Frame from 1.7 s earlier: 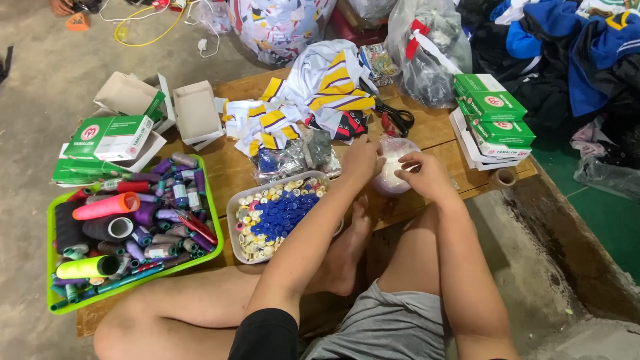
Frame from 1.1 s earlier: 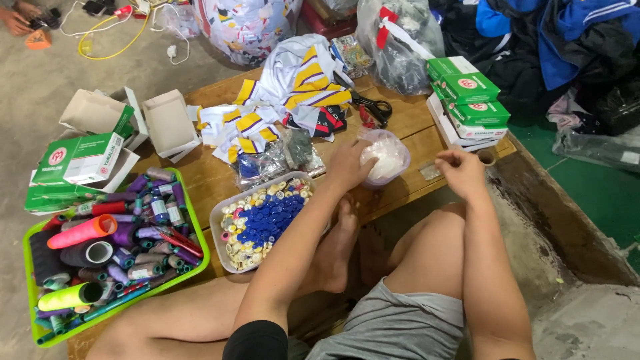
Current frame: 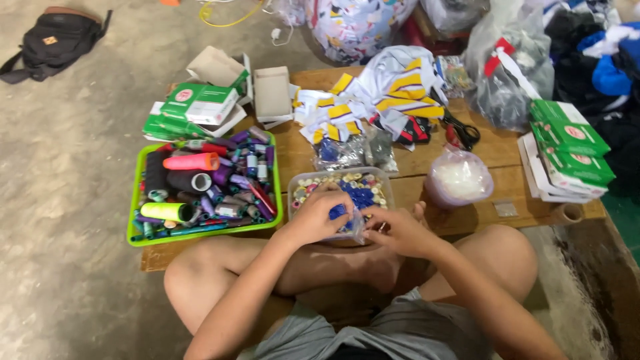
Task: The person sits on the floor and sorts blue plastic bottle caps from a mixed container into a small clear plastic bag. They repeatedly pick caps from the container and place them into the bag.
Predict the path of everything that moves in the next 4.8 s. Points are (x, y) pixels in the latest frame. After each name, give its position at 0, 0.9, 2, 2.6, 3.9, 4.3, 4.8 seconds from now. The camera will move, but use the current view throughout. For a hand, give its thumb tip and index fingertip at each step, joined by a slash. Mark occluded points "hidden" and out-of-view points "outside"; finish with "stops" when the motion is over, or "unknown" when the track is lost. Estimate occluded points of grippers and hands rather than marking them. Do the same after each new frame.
small clear plastic bag: (357, 226) (332, 226) (335, 218) (374, 199) (345, 202) (342, 206) (343, 208)
left hand: (351, 216)/(351, 215) (330, 222)/(327, 220) (326, 217)/(323, 213) (324, 203)/(324, 193) (320, 200)/(326, 194) (320, 203)/(323, 195) (319, 204)/(323, 200)
right hand: (366, 235)/(357, 214) (335, 239)/(335, 197) (329, 228)/(335, 218) (358, 203)/(362, 192) (332, 206)/(339, 192) (332, 215)/(337, 196) (333, 215)/(337, 198)

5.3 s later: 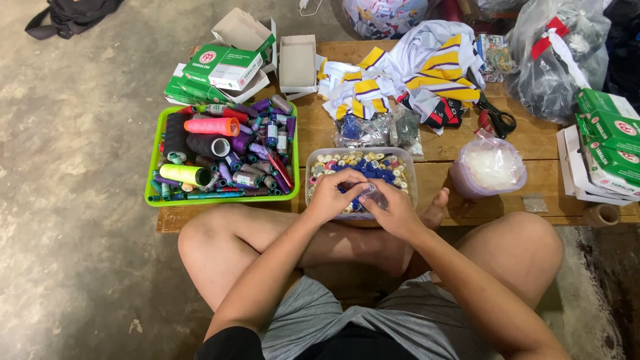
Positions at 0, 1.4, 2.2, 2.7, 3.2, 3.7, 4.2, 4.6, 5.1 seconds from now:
small clear plastic bag: (371, 195) (383, 181) (394, 175) (380, 183) (374, 185) (370, 189) (371, 189) (371, 191) (420, 163)
left hand: (368, 185)/(371, 179) (365, 179)/(364, 177) (362, 185)/(364, 182) (356, 187)/(362, 183) (358, 174)/(361, 171) (363, 181)/(365, 176) (364, 184)/(366, 175) (370, 193)/(372, 177) (364, 195)/(367, 181)
right hand: (360, 200)/(362, 183) (370, 187)/(376, 170) (377, 183)/(392, 157) (368, 190)/(376, 169) (365, 193)/(371, 170) (363, 197)/(366, 176) (362, 197)/(363, 175) (365, 195)/(368, 175) (408, 169)/(410, 159)

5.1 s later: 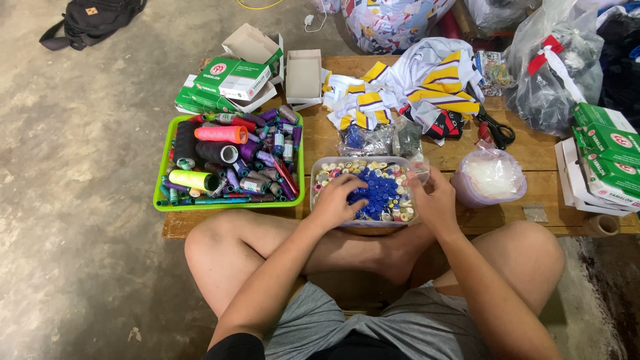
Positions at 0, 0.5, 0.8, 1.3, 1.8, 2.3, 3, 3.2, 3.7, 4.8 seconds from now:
small clear plastic bag: (419, 171) (405, 177) (403, 176) (399, 178) (385, 187) (380, 190) (373, 199) (374, 197) (404, 177) (374, 196)
left hand: (365, 202)/(368, 188) (357, 194)/(362, 191) (359, 196)/(360, 191) (360, 192)/(359, 187) (359, 193)/(362, 188) (363, 188)/(364, 182) (368, 190)/(366, 195) (375, 201)/(373, 204) (362, 205)/(365, 197) (362, 186)/(365, 182)
right hand: (408, 177)/(410, 167) (400, 184)/(406, 163) (398, 182)/(395, 176) (395, 182)/(395, 180) (377, 193)/(384, 181) (371, 196)/(379, 181) (368, 204)/(367, 192) (369, 206)/(368, 191) (396, 183)/(399, 177) (368, 204)/(368, 192)

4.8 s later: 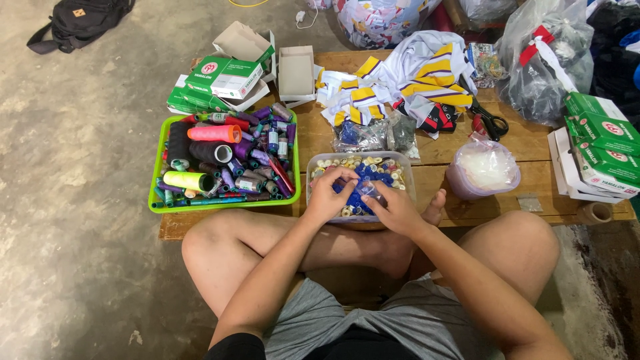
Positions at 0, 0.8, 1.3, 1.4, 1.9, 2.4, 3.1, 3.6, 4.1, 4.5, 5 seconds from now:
small clear plastic bag: (369, 190) (368, 194) (372, 190) (373, 192) (394, 173) (396, 177) (374, 188) (368, 194) (370, 193) (385, 181) (406, 176)
left hand: (357, 180)/(359, 176) (361, 187)/(366, 189) (367, 186)/(364, 190) (372, 189)/(367, 193) (359, 200)/(361, 193) (356, 188)/(359, 186) (356, 177)/(358, 172) (363, 188)/(364, 184) (364, 190)/(366, 193) (352, 178)/(354, 168) (353, 195)/(353, 197)
right hand: (363, 198)/(363, 187) (362, 201)/(361, 188) (362, 201)/(365, 178) (364, 198)/(365, 186) (384, 177)/(387, 169) (396, 175)/(385, 170) (363, 200)/(367, 182) (362, 204)/(367, 188) (360, 201)/(364, 187) (372, 183)/(379, 177) (390, 175)/(401, 165)

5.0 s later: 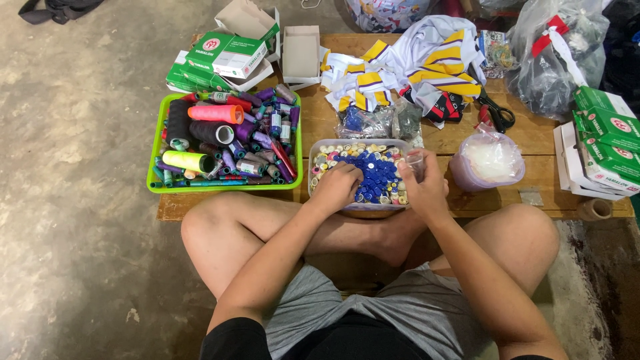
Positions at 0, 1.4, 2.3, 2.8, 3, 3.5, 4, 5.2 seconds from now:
small clear plastic bag: (414, 163) (376, 186) (401, 168) (387, 178) (381, 182) (377, 184) (389, 178) (382, 182)
left hand: (357, 182)/(357, 184) (371, 180)/(378, 174) (360, 181)/(363, 177) (363, 175)/(365, 173) (367, 175)/(371, 174) (369, 174)/(373, 175) (365, 193)/(367, 188) (363, 181)/(370, 179)
right hand: (398, 162)/(409, 152) (364, 195)/(373, 179) (385, 170)/(397, 160) (374, 183)/(383, 167) (366, 191)/(377, 174) (365, 191)/(372, 175) (375, 180)/(383, 167) (369, 186)/(376, 171)

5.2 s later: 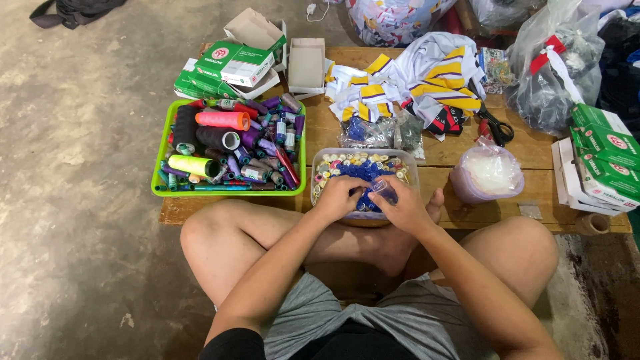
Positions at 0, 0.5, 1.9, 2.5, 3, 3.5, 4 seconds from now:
small clear plastic bag: (382, 190) (383, 186) (368, 178) (355, 172) (370, 196) (377, 191) (381, 192)
left hand: (364, 189)/(370, 187) (359, 178)/(365, 175) (360, 174)/(349, 148) (362, 179)/(363, 162) (376, 196)/(384, 190) (376, 186)/(384, 186) (385, 198)/(386, 185)
right hand: (370, 194)/(376, 179) (371, 191)/(376, 174) (377, 188)/(375, 177) (378, 190)/(385, 167) (376, 195)/(375, 192) (373, 198)/(377, 196) (380, 194)/(376, 187)

